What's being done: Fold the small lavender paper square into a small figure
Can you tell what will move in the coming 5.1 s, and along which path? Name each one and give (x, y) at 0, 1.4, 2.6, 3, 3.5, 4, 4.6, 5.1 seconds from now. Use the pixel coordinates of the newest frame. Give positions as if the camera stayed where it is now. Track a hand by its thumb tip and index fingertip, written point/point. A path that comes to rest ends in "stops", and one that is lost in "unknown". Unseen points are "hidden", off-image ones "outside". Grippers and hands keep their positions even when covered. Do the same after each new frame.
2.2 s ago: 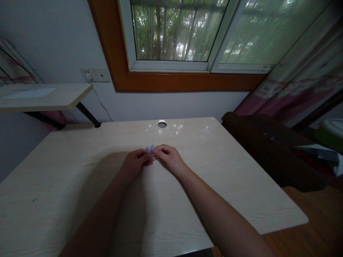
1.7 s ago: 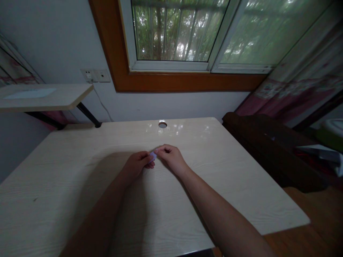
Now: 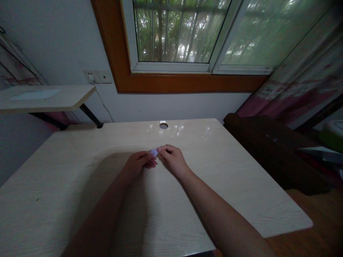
right hand: (159, 149)/(158, 154) (160, 149)/(160, 152) (161, 147)/(159, 151) (158, 151)/(158, 153) (164, 145)/(162, 147) (159, 150)/(157, 153) stops

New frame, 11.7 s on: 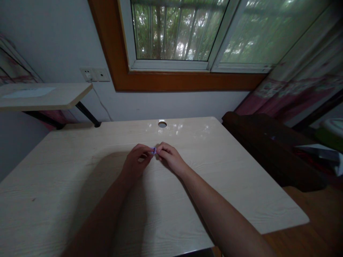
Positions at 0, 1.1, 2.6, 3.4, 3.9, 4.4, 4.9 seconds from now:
lavender folded paper: (154, 151) (152, 152) (159, 158) (151, 150) (150, 150) (153, 150) (154, 152)
left hand: (152, 155)/(154, 152) (151, 152)/(146, 149) (156, 161)/(156, 156) (148, 152)/(148, 150) (148, 150)/(148, 148) (151, 153)/(148, 146) (154, 157)/(154, 163)
right hand: (157, 151)/(158, 155) (155, 151)/(154, 149) (156, 150)/(158, 145) (155, 151)/(156, 148) (155, 152)/(155, 150) (154, 151)/(155, 153) (153, 153)/(152, 156)

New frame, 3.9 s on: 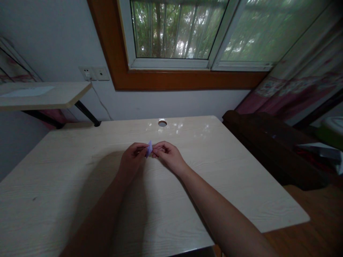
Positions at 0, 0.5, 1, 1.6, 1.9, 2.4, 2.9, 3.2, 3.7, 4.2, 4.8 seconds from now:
lavender folded paper: (150, 149) (153, 149) (154, 151) (152, 150) (151, 147) (150, 148) (150, 150) (149, 151) (151, 151) (153, 157) (152, 165)
left hand: (147, 149)/(148, 147) (151, 152)/(148, 145) (154, 156)/(154, 162) (149, 151)/(150, 156) (144, 146)/(147, 151) (150, 151)/(148, 145) (150, 152)/(148, 148) (152, 155)/(152, 149) (148, 154)/(149, 155) (150, 158)/(151, 164) (151, 163)/(150, 166)
right hand: (155, 151)/(154, 149) (154, 150)/(155, 152) (153, 152)/(152, 155) (157, 146)/(157, 152) (158, 146)/(158, 150) (157, 146)/(157, 151) (155, 149)/(154, 146) (155, 149)/(155, 148) (153, 153)/(153, 150) (158, 152)/(156, 152) (157, 157)/(155, 155)

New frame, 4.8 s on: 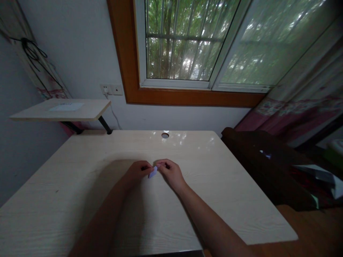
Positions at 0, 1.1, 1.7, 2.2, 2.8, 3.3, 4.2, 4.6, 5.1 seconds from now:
lavender folded paper: (153, 172) (153, 158) (152, 157) (152, 157) (153, 158) (153, 159) (153, 156) stops
left hand: (153, 170)/(151, 173) (152, 157)/(152, 161) (151, 156)/(150, 162) (151, 157)/(149, 163) (151, 158)/(150, 164) (152, 159)/(151, 165) (152, 157)/(150, 155) (151, 159)/(151, 158) (151, 158)/(150, 153)
right hand: (158, 165)/(157, 164) (155, 157)/(155, 160) (157, 156)/(155, 160) (155, 159)/(155, 160) (155, 158)/(156, 161) (155, 159)/(156, 162) (156, 158)/(156, 156) stops

